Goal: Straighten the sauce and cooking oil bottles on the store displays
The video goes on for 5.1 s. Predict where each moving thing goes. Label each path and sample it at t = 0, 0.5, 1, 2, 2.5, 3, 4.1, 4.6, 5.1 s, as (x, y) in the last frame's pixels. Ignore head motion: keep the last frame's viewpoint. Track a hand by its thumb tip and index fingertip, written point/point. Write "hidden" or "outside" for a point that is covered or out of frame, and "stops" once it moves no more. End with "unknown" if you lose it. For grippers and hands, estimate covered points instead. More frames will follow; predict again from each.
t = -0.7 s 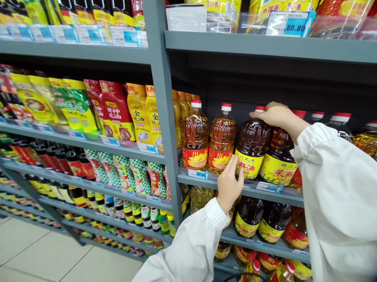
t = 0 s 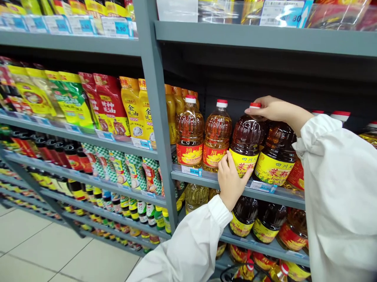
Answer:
amber oil bottle with orange-red label: (297, 166) (297, 166) (297, 166) (314, 156) stops
amber oil bottle with red label: hidden hidden hidden (366, 168) (366, 168) (355, 166) (358, 167) stops
left hand: (250, 168)/(229, 150) (266, 195)/(266, 176) (275, 194)/(267, 172) (306, 209)/(301, 184) (307, 227)/(308, 197) (262, 263)/(270, 236) (314, 269)/(325, 254) (343, 257)/(354, 250) (353, 248)/(365, 243)
right hand: (242, 113)/(250, 116) (278, 119)/(282, 113) (273, 117)/(284, 117) (324, 120)/(319, 124) (320, 116)/(312, 123) (351, 151)/(376, 132) outside/(370, 127) outside unknown

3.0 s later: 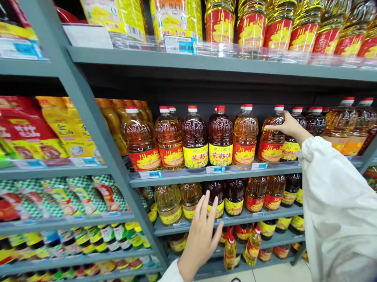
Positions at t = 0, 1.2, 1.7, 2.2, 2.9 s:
dark oil bottle with yellow flower label: (292, 141) (292, 141) (291, 136) (287, 137) (282, 139)
left hand: (218, 220)/(218, 199) (260, 213)/(265, 200) (277, 198)/(282, 191) (281, 190)/(286, 185) (286, 191)/(295, 188)
right hand: (266, 127)/(278, 113) (272, 120)/(272, 110) (283, 124)/(285, 110) unknown

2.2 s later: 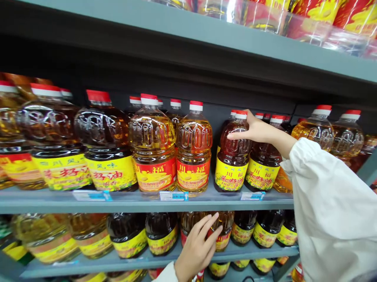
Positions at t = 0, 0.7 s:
left hand: (210, 237)/(222, 228) (217, 241)/(231, 237)

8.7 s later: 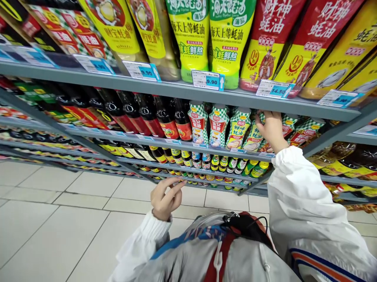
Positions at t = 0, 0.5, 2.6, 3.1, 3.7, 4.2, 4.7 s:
left hand: (176, 184)/(187, 182) (190, 188)/(202, 185) unknown
right hand: (257, 116)/(257, 112) (256, 174)/(256, 167) (264, 165)/(258, 160) (265, 165)/(258, 157) (264, 169)/(263, 164) (239, 170)/(238, 157) (225, 159)/(227, 152)

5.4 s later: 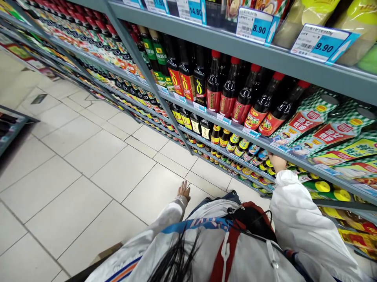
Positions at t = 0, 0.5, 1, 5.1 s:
left hand: (188, 198)/(189, 189) (192, 193)/(191, 186) (185, 202)/(184, 194) unknown
right hand: (271, 151)/(272, 146) (268, 153)/(267, 148) (270, 152)/(267, 147) (262, 185)/(266, 182)

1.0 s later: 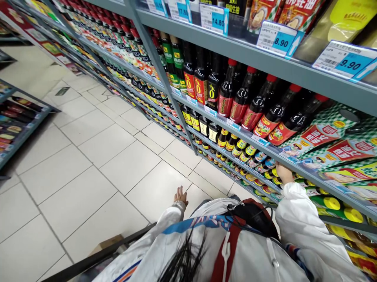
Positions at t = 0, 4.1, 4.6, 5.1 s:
right hand: (277, 162)/(274, 156) (267, 196)/(271, 192) (270, 192)/(272, 187) (266, 178)/(266, 175)

